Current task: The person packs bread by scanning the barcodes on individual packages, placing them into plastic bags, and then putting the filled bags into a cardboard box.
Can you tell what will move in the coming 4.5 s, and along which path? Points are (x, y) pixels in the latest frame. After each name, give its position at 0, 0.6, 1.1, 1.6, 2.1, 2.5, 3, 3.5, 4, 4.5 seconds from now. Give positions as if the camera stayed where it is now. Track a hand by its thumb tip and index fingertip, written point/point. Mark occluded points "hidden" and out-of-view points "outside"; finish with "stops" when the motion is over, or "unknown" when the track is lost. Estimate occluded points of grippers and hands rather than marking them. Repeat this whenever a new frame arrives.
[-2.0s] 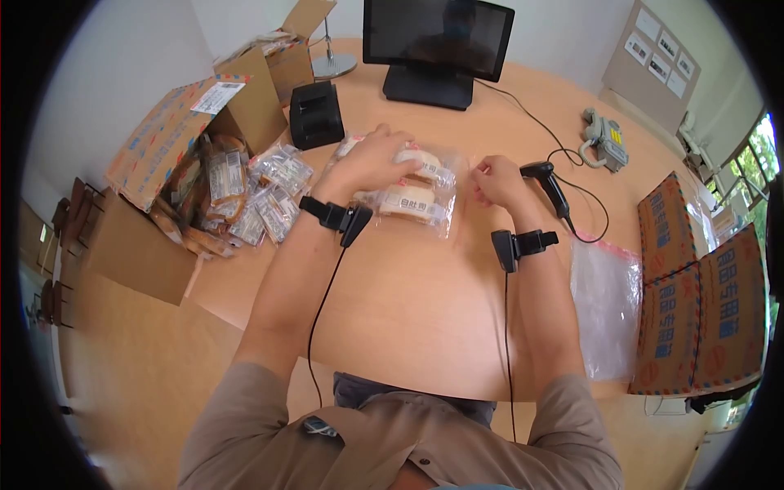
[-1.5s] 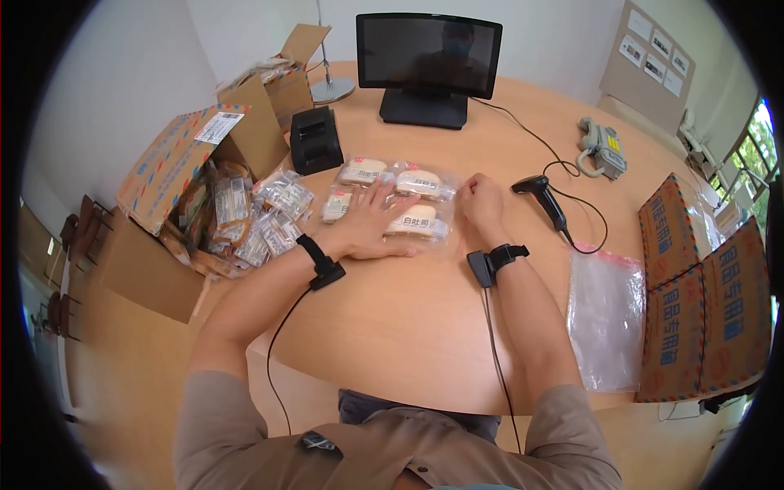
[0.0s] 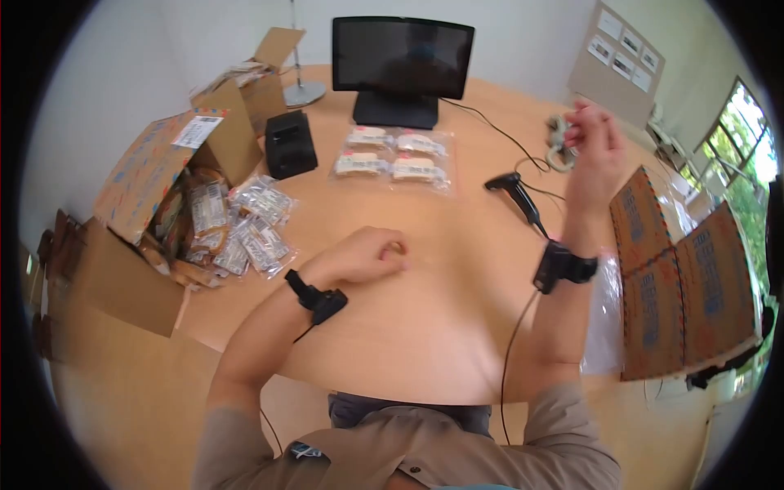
clear plastic bag with red strip: (604, 312) (574, 306) (581, 310) (440, 272) (361, 254) (374, 261) (384, 258) (428, 271) stops
wrapped toast slice pack: (266, 249) (266, 249) (266, 249) (266, 249) (266, 249) (266, 249) (266, 249) (266, 249) (266, 249) (279, 271)
left hand: (404, 268)/(402, 251) (383, 245)/(386, 243) (383, 247)/(387, 243) (431, 304)/(437, 247) (315, 204)/(318, 183) (399, 271)/(409, 228) (383, 297)/(405, 250) (299, 223)/(278, 206) (284, 237)/(246, 213) (285, 263)/(253, 226)
right hand: (589, 109)/(576, 105) (577, 323)/(599, 307) (622, 311)/(624, 311) (441, 282)/(448, 284) (430, 210)/(446, 205) (436, 215)/(447, 214) (448, 215)/(448, 216) (509, 177)/(511, 181) (513, 188)/(520, 188) (507, 193)/(515, 194)

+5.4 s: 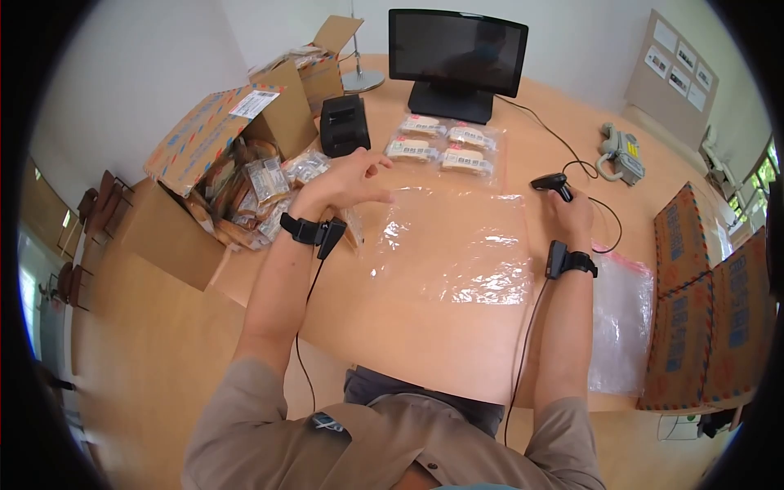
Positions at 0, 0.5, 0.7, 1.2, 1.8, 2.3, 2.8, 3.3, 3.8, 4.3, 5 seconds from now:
clear plastic bag with red strip: (453, 245) (453, 245) (453, 245) (453, 245) (453, 245) (453, 245) (453, 245) (453, 245) (453, 245) (453, 245) (420, 248)
black barcode scanner: (559, 190) (558, 190) (550, 193) (549, 193) (550, 189) (483, 192) (472, 198) (556, 191) (557, 196) stops
wrapped toast slice pack: (347, 220) (346, 212) (397, 188) (439, 230) (432, 212) (422, 204) (419, 205) (421, 208) (433, 196) (456, 206) (536, 197)
left hand: (387, 201)/(385, 169) (347, 195)/(361, 159) (385, 174)/(417, 153) (466, 221)/(476, 207) (425, 228)/(427, 187) (418, 209)/(423, 196) (419, 210)/(425, 197) (411, 208)/(425, 193) (418, 197)/(437, 182) (454, 189)/(458, 184) (466, 254)/(457, 236)
right hand: (552, 192)/(563, 194) (551, 192)/(562, 193) (545, 199)/(557, 203) (539, 202)/(544, 204) (537, 196)/(541, 200) (486, 211)/(484, 206) (476, 216)/(478, 217) (550, 193)/(561, 196) (559, 185)/(573, 186) (477, 184)/(463, 185) (546, 169)/(538, 176)

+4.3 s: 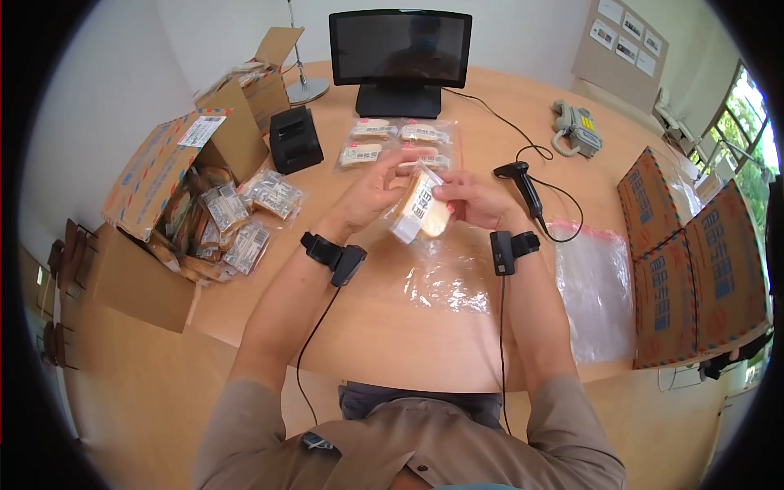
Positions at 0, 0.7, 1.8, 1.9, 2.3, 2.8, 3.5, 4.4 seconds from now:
clear plastic bag with red strip: (423, 257) (392, 256) (381, 258) (384, 253) (386, 241) (378, 231) (379, 228) (364, 226)
wrapped toast slice pack: (420, 208) (494, 185) (444, 239) (436, 237) (370, 219) (343, 218) (345, 209) (323, 208)
left hand: (414, 190)/(419, 185) (436, 252)/(424, 236) (441, 223)/(442, 219) (435, 219)/(437, 215) (432, 213)/(433, 208) (431, 210)/(432, 206) (429, 213)/(427, 210) (424, 207)/(421, 203)
right hand: (438, 181)/(422, 184) (505, 156)/(497, 163) (459, 231)/(435, 210) (457, 228)/(435, 209) (423, 209)/(419, 210) (414, 221)/(413, 209) (413, 227)/(419, 207) (406, 244)/(400, 216)

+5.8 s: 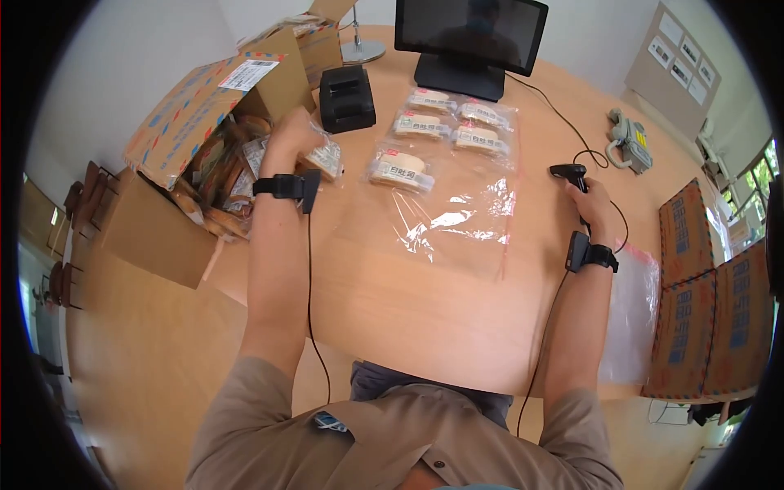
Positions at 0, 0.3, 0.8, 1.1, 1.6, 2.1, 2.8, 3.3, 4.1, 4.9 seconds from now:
black barcode scanner: (575, 179) (588, 175) (533, 154) (504, 163) (488, 171) (574, 171) (571, 177) (567, 183) stops
wrapped toast slice pack: (318, 153) (414, 163) (455, 187) (446, 187) (439, 191) (444, 168) (500, 180) (555, 220) (524, 218) (535, 202)
left hand: (322, 147)/(310, 127) (420, 141)/(421, 117) (442, 178)/(442, 141) (435, 166)/(443, 139) (432, 174)/(445, 159) (422, 159)/(439, 133) (466, 158)/(449, 160) (503, 235)/(492, 214) (495, 215)/(481, 214) (493, 217)/(481, 207)
right hand: (569, 186)/(577, 189) (584, 182)/(583, 182) (523, 162)/(526, 170) (500, 180)/(504, 185) (484, 185)/(492, 192) (568, 179)/(575, 175) (552, 141)/(546, 140) (560, 206)/(559, 182) (537, 209)/(536, 201) (581, 202)/(576, 200)

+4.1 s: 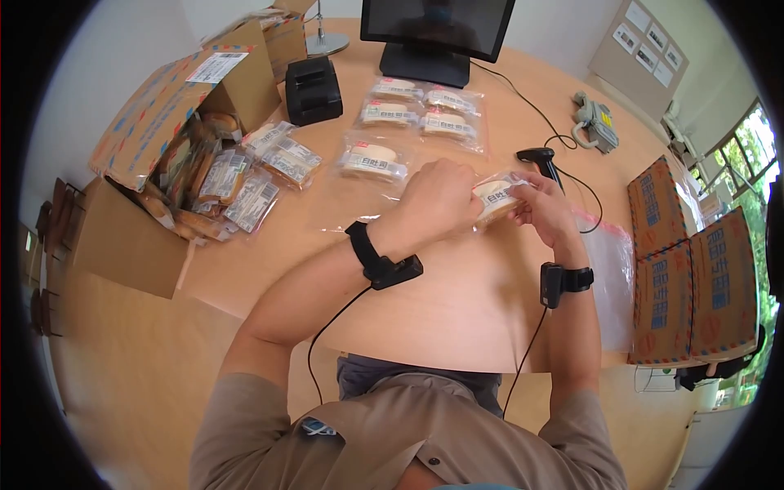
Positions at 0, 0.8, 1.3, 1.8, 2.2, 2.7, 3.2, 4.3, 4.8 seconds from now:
black barcode scanner: (543, 164) (543, 164) (543, 164) (543, 164) (543, 164) (543, 164) (541, 169) (541, 161) (492, 162)
wrapped toast slice pack: (500, 197) (510, 180) (493, 197) (391, 214) (344, 207) (347, 200) stops
wrapped toast slice pack: (290, 160) (290, 160) (290, 160) (290, 160) (290, 160) (290, 160) (294, 153) (442, 176) (432, 175)
left hand: (471, 196)/(456, 196) (469, 198)/(457, 189) (470, 202)/(458, 195) (471, 210)/(463, 194) (468, 208)/(458, 189) (462, 202)/(444, 197) (291, 167)/(265, 136) (438, 174)/(420, 124) (423, 171)/(430, 137)
right hand: (510, 189)/(508, 182) (553, 180)/(548, 179) (511, 198)/(498, 196) (453, 212)/(449, 212) (448, 211)/(437, 210) (442, 189)/(435, 182) (536, 151)/(535, 147) (536, 165)/(545, 165) (485, 177)/(491, 179)

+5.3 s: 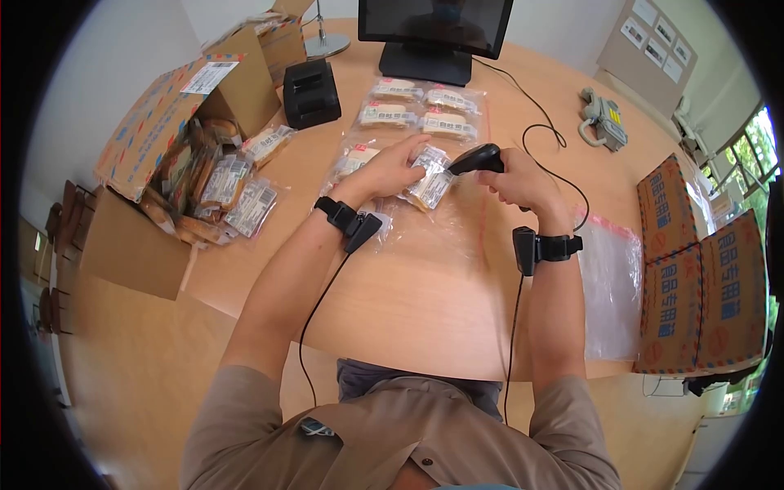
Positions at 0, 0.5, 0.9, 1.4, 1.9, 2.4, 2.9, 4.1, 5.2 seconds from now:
black barcode scanner: (484, 162) (540, 163) stops
wrapped toast slice pack: (429, 178) (432, 171) (451, 165) (480, 168) (530, 166) (505, 186) (509, 190) (493, 200) (430, 165)
left hand: (421, 175)/(428, 138) (419, 165)/(424, 132) (439, 155)/(447, 155) (463, 165)/(479, 170) (464, 221)/(445, 202) (457, 219)/(440, 214) (454, 186)/(440, 192) (453, 175)/(438, 171) (381, 184)/(400, 141)
right hand: (481, 175)/(491, 178) (530, 169)/(541, 171) (531, 171)/(546, 170) (503, 151)/(488, 160) (538, 147)/(530, 150) (514, 184)/(504, 165) (520, 184)/(515, 173) (504, 176)/(497, 172) (454, 192)/(459, 170)

